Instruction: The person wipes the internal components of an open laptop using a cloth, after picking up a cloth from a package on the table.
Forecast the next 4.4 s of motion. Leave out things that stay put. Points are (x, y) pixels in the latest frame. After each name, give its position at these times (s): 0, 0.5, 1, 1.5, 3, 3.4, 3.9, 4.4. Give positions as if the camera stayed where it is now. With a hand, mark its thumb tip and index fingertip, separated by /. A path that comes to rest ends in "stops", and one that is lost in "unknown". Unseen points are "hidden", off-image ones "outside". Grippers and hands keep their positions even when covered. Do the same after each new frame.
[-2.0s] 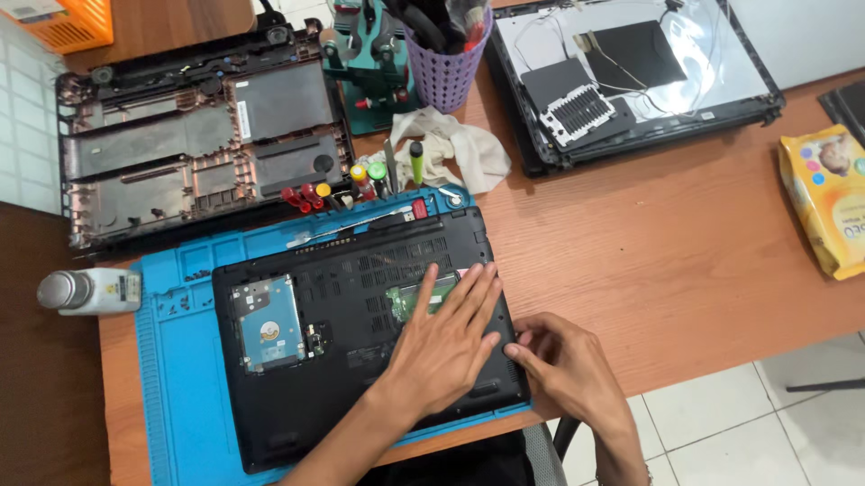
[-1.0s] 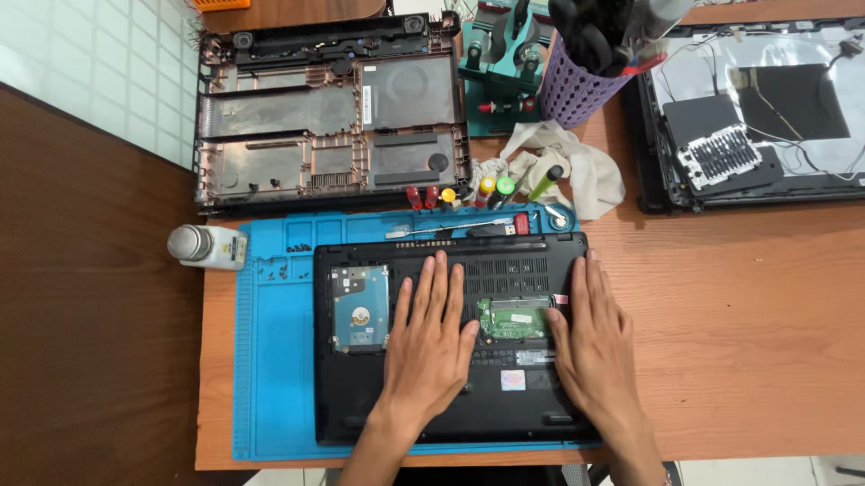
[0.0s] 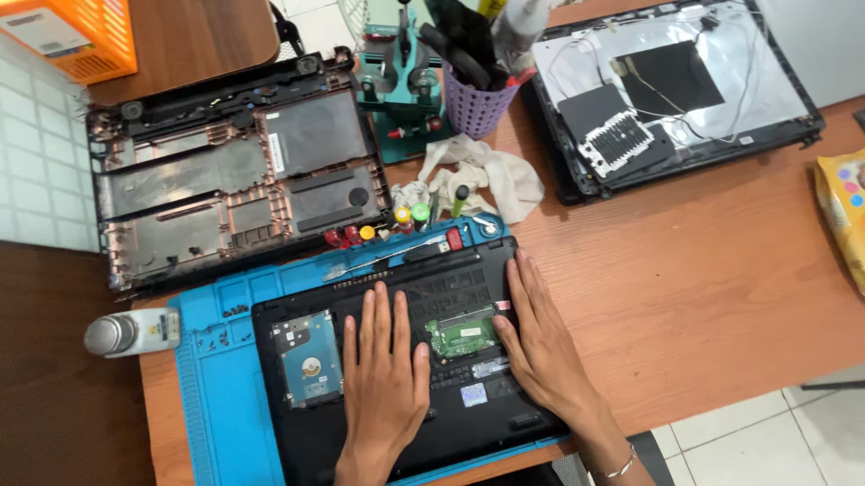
stack of black laptop cover panels with foil shield: (612, 136) (612, 136) (605, 146) (612, 149) (591, 297) (586, 299) (584, 300) (589, 307)
left hand: (421, 345)/(397, 294) (526, 268)/(531, 236) (576, 170)/(570, 133) (588, 154)/(559, 114) (555, 283)/(541, 278) (538, 290)/(542, 275) (562, 298)/(550, 286) (589, 321)/(584, 299)
right hand: (497, 316)/(515, 260) (647, 206)/(658, 185) (646, 169)/(667, 131) (637, 179)/(669, 130) (623, 317)/(635, 279) (619, 313)/(640, 273) (620, 317)/(646, 279) (646, 321)/(659, 296)

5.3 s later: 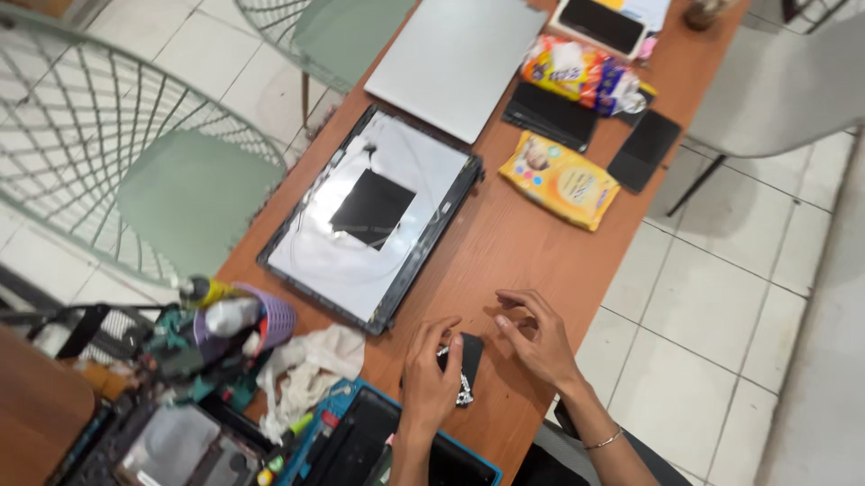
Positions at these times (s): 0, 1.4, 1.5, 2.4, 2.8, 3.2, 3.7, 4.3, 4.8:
white tissue wipe: hidden (595, 93) (595, 92) (618, 87) (542, 252) (521, 315) (504, 335) (413, 449) outside
left hand: (456, 338)/(455, 320) (586, 113)/(585, 101) (586, 108)/(586, 96) (605, 83)/(605, 74) (510, 230)/(511, 225) (516, 299)/(503, 277) (500, 353)/(496, 318) outside/(426, 445) outside
right hand: (499, 318)/(498, 293) (610, 127)/(605, 106) (611, 124)/(608, 101) (624, 126)/(638, 106) (556, 247)/(545, 248) (529, 289)/(519, 284) (518, 327)/(520, 317) (498, 399)/(485, 386) (473, 428)/(461, 413)

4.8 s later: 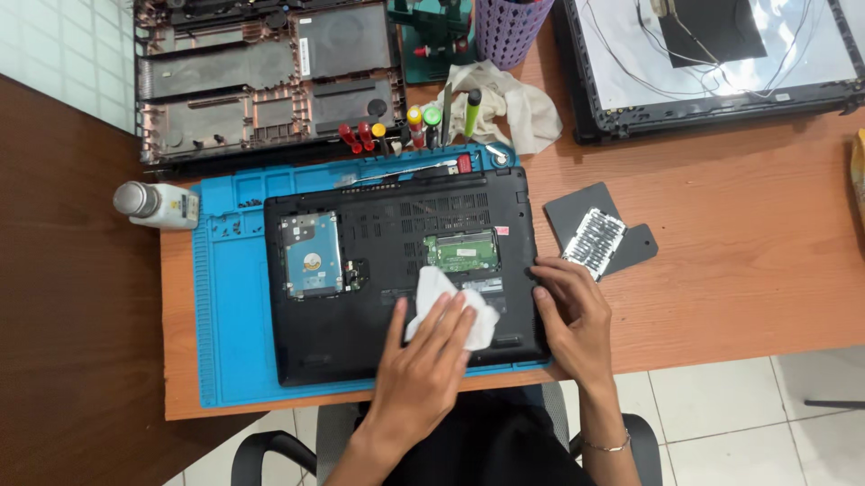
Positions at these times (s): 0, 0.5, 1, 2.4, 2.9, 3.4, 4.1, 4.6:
white tissue wipe: (451, 306) (466, 316) (456, 292) (453, 234) (403, 234) (416, 206) (427, 182) (427, 193)
left hand: (464, 356)/(468, 312) (460, 361)/(489, 321) (450, 337)/(480, 304) (441, 272)/(477, 247) (393, 282)/(421, 236) (406, 253)/(432, 206) (416, 224)/(434, 178) (415, 235)/(441, 188)
right hand: (537, 289)/(534, 270) (525, 286)/(514, 266) (515, 288)/(506, 261) (516, 286)/(509, 255) (493, 282)/(488, 254) (485, 281)/(485, 252) stops

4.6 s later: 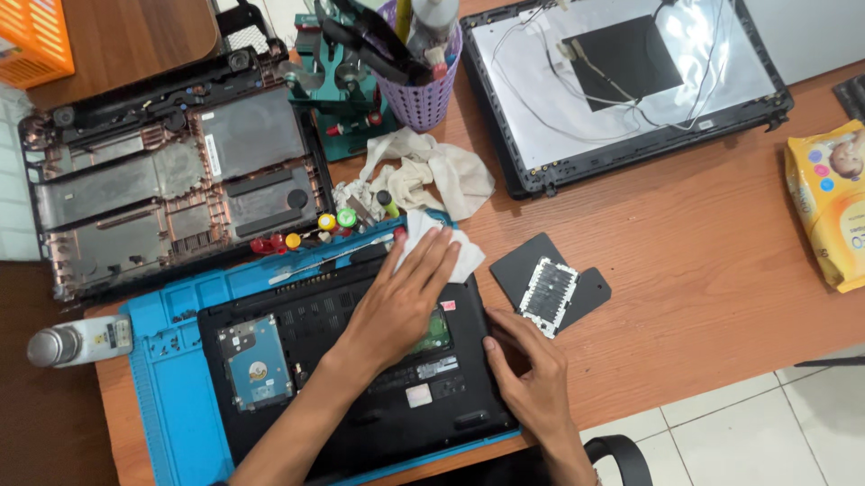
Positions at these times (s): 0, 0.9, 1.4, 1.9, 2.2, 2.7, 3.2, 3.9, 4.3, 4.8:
white tissue wipe: (438, 246) (402, 298) (401, 264) (401, 261) (413, 255) (371, 301) (365, 295) (372, 302) (408, 283) (328, 305)
left hand: (422, 287)/(453, 242) (389, 339)/(425, 299) (385, 303)/(415, 262) (377, 291)/(401, 254) (398, 291)/(418, 250) (360, 351)/(387, 303) (347, 348)/(384, 298) (354, 352)/(394, 308) (397, 327)/(431, 283) (328, 359)/(348, 304)
right hand: (488, 340)/(492, 311) (489, 343)/(493, 314) (489, 343)/(493, 315) (488, 342)/(491, 314) (489, 340)/(492, 313) (487, 328)/(487, 294) (470, 276)/(460, 245) (472, 280)/(463, 249) (471, 277)/(461, 248) (468, 274)/(458, 246)

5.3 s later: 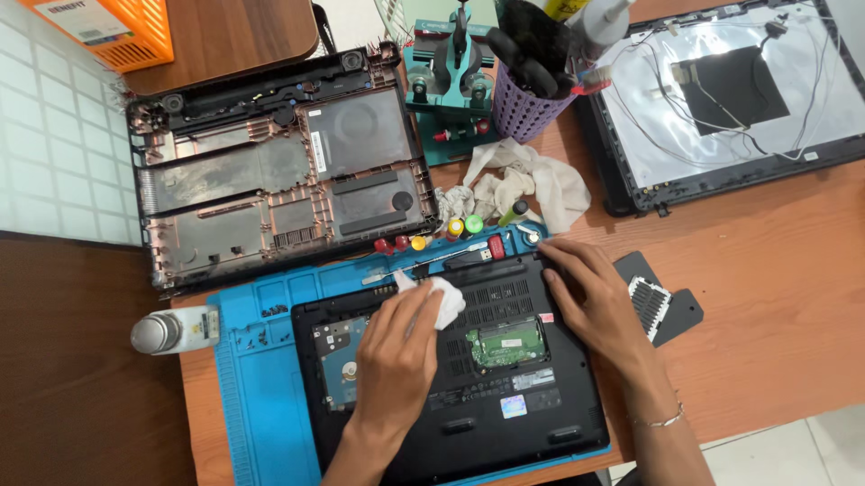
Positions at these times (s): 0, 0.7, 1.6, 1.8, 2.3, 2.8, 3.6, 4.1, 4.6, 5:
white tissue wipe: (432, 298) (484, 270) (444, 297) (403, 311) (468, 315) (375, 320) (298, 330) (313, 317) (359, 297) (386, 290)
left hand: (427, 327)/(435, 294) (485, 301)/(495, 259) (433, 339)/(447, 289) (406, 354)/(406, 301) (465, 357)/(476, 302) (387, 355)/(380, 307) (321, 371)/(307, 317) (325, 347)/(324, 301) (369, 331)/(372, 284) (394, 320)/(406, 280)

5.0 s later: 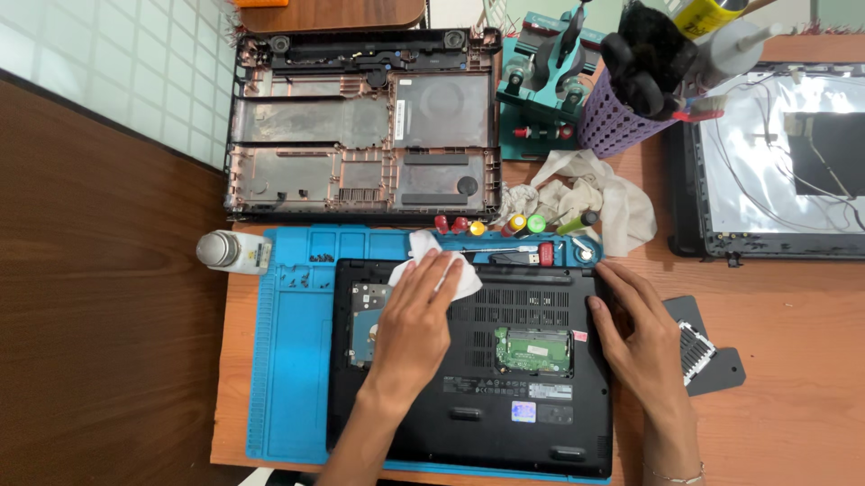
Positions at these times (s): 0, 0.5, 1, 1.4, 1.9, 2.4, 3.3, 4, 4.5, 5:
white tissue wipe: (435, 266) (434, 269) (470, 265) (422, 258) (550, 274) (574, 323) (584, 318) (598, 332) (605, 338) (592, 378)
left hand: (435, 297)/(457, 262) (436, 304)/(452, 262) (472, 293)/(487, 259) (439, 282)/(443, 254) (551, 315)/(570, 265) (555, 361)/(600, 324) (555, 363)/(612, 323) (469, 340)/(488, 324) (468, 338)/(485, 329) (469, 341)/(486, 333)
right hand: (593, 300)/(601, 264) (593, 298)/(603, 262) (595, 299)/(604, 263) (597, 301)/(609, 265) (602, 307)/(612, 265) (658, 316)/(638, 269) (669, 330)/(652, 282) (575, 372)/(569, 324) (553, 374)/(580, 327) (538, 420)/(563, 370)

